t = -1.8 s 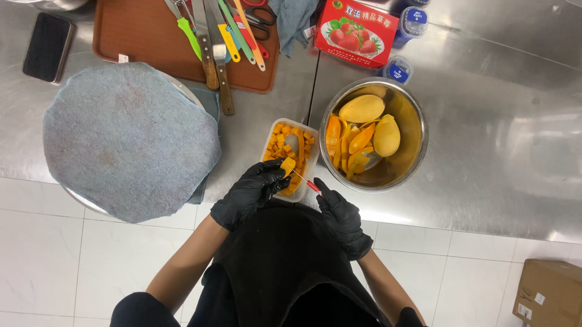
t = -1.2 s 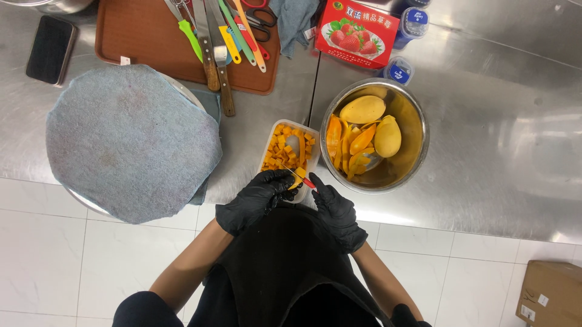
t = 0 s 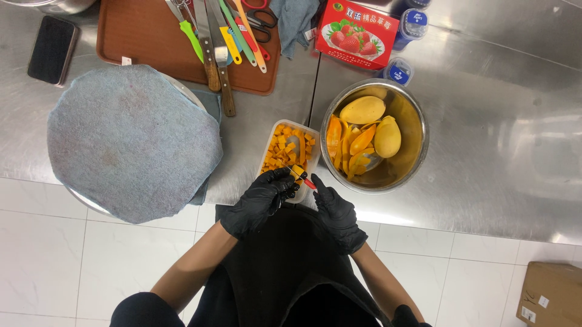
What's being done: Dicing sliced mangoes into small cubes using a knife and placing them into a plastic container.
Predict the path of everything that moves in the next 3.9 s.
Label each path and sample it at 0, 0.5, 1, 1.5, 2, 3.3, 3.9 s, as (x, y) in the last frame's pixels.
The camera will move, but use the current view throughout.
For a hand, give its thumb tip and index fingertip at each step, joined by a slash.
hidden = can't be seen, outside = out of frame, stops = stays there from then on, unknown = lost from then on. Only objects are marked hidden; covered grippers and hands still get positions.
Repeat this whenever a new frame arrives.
red-handled paring knife: (306, 182) (305, 177) (327, 171) (330, 171) (333, 172) (312, 181) (310, 186)
short mango strip: (296, 174) (280, 169) hidden hidden hidden hidden hidden
narrow mango strip: (302, 147) (302, 147) (307, 146) (312, 146) (311, 153) (297, 173) (290, 171)
left hand: (290, 182)/(293, 174) (285, 175)/(284, 162) (307, 153)/(303, 147) (311, 151)/(307, 144) (305, 159)/(305, 160) (288, 181)/(294, 171) (283, 182)/(288, 174)
right hand: (315, 198)/(313, 175) (312, 194)/(311, 173) (331, 195)/(332, 178) (333, 196)/(335, 180) (336, 197)/(337, 182) (321, 201)/(321, 179) (321, 203)/(319, 182)

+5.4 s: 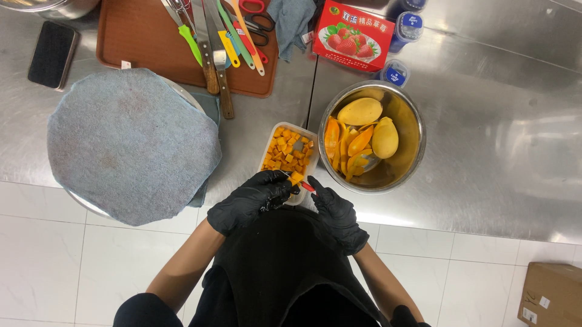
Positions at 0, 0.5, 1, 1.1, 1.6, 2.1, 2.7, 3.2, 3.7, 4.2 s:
red-handled paring knife: (303, 183) (305, 186) (303, 185) (302, 183) (303, 188) (303, 188) (325, 172) stops
narrow mango strip: (295, 179) (286, 171) (293, 180) (291, 178) (283, 174) (290, 180) hidden hidden hidden hidden
left hand: (286, 188)/(292, 183) (278, 177)/(284, 169) (285, 183)/(295, 174) (284, 182)/(293, 172) (280, 173)/(290, 163) (278, 182)/(288, 157) (289, 167)/(284, 148) (293, 176)/(294, 162) (296, 177)/(288, 163) (293, 194)/(294, 178)
right hand: (315, 202)/(311, 177) (316, 204)/(313, 182) (318, 201)/(312, 177) (314, 199)/(310, 176) (313, 206)/(312, 183) (315, 206)/(312, 180) (332, 197)/(332, 179) stops

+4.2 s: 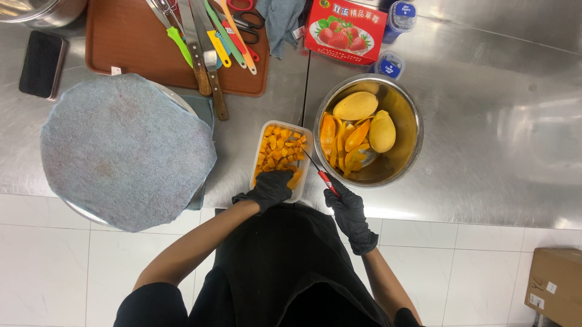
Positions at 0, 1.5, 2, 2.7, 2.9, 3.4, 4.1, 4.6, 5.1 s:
red-handled paring knife: (321, 172) (311, 141) (304, 186) (302, 179) (304, 179) (297, 176) (290, 171) (298, 196) (299, 196)
large peeled mango slice: (295, 178) (284, 175) (267, 156) (284, 183) (285, 185) (288, 186) (273, 184) (264, 162) (268, 164)
left hand: (291, 191)/(291, 175) (265, 150)/(282, 149) (247, 129)/(262, 126) (270, 150)/(287, 150) (269, 155)/(283, 153) (266, 158)/(280, 158) (257, 153)/(271, 154) (244, 133)/(258, 129) (251, 133)/(263, 131)
right hand: (328, 196)/(328, 179) (315, 169)/(308, 152) (315, 199)/(311, 184) (309, 191)/(306, 175) (306, 190)/(305, 173) (296, 191)/(299, 171) (300, 185)/(297, 176) (310, 209)/(305, 197) (308, 212)/(306, 197)

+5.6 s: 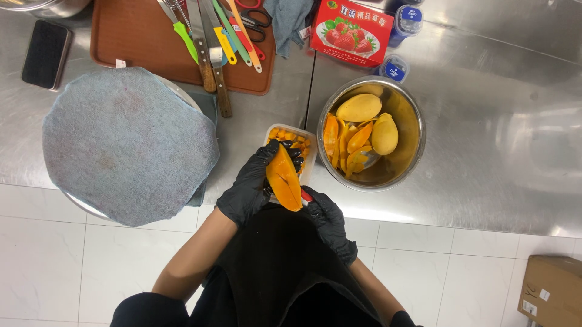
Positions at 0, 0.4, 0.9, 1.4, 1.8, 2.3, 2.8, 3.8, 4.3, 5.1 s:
red-handled paring knife: (303, 193) (307, 191) (297, 181) (288, 172) (297, 195) (300, 190) hidden hidden (305, 161) (317, 179)
large peeled mango slice: (284, 179) (290, 187) (296, 190) (274, 180) (267, 154) (280, 159) (295, 177) (295, 176) (292, 183) (283, 175)
left hand: (273, 144)/(288, 146) (279, 151)/(295, 152) (271, 155)/(297, 158) (258, 147)/(272, 148) (253, 134)/(262, 123) (260, 131)/(275, 123) (275, 148)/(292, 146) (290, 172)/(285, 152) (287, 171)/(293, 162) (290, 171)/(292, 159)
right hand: (309, 204)/(306, 190) (308, 199)/(307, 184) (298, 205)/(307, 182) (300, 191)/(298, 178) (308, 210)/(305, 197) (307, 203)/(306, 189) (310, 199)/(308, 185) (294, 201)/(303, 175) (314, 179)/(315, 167) (331, 194)/(328, 184)

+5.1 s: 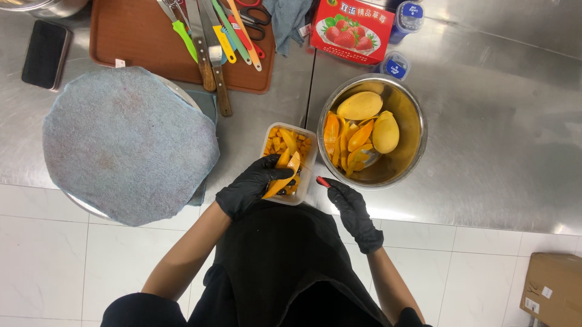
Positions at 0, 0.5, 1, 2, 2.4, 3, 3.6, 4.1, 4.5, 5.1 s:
red-handled paring knife: (317, 179) (323, 186) (315, 182) (315, 187) (315, 184) (317, 185) (313, 178) (314, 190) stops
large peeled mango slice: (284, 175) (279, 183) (281, 186) (276, 183) (281, 185) (272, 179) (272, 179) (272, 179) (279, 183) (267, 172)
left hand: (291, 172)/(293, 160) (287, 178)/(290, 169) (288, 185)/(294, 173) (286, 178)/(288, 171) (288, 183)/(294, 172) (272, 174)/(277, 164) (277, 173)/(285, 161) (278, 174)/(285, 165) (285, 183)/(291, 173) (275, 173)/(283, 165)
right hand: (332, 194)/(329, 184) (336, 198)/(332, 186) (326, 197)/(321, 184) (326, 200)/(320, 185) (325, 196)/(320, 179) (329, 200)/(324, 187) (322, 193)/(324, 175) (325, 201)/(320, 183) stops

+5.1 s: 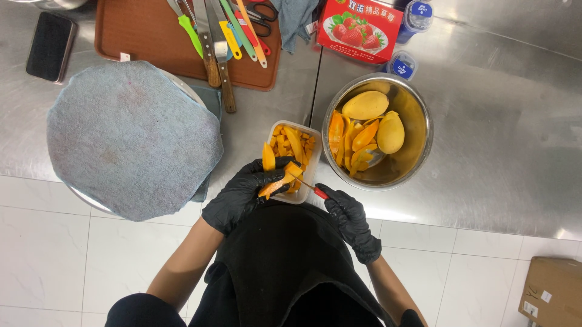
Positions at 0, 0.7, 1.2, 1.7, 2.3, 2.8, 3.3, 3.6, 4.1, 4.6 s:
large peeled mango slice: (270, 170) (272, 172) (265, 164) (272, 171) (259, 163) (267, 167) (263, 163) (271, 170) (259, 163) (278, 158)
left hand: (277, 172)/(286, 163) (280, 181)/(288, 170) (276, 172)/(283, 163) (285, 180)/(292, 172) (277, 175)/(285, 158) (284, 184)/(290, 163) (277, 182)/(281, 162) (288, 186)/(295, 167) (276, 178)/(279, 157) (280, 175)/(282, 156)
right hand: (326, 203)/(321, 186) (322, 196)/(320, 179) (323, 202)/(318, 186) (321, 198)/(320, 180) (321, 201)/(317, 187) (320, 198)/(316, 180) (321, 202)/(317, 188) (321, 199)/(317, 182) stops

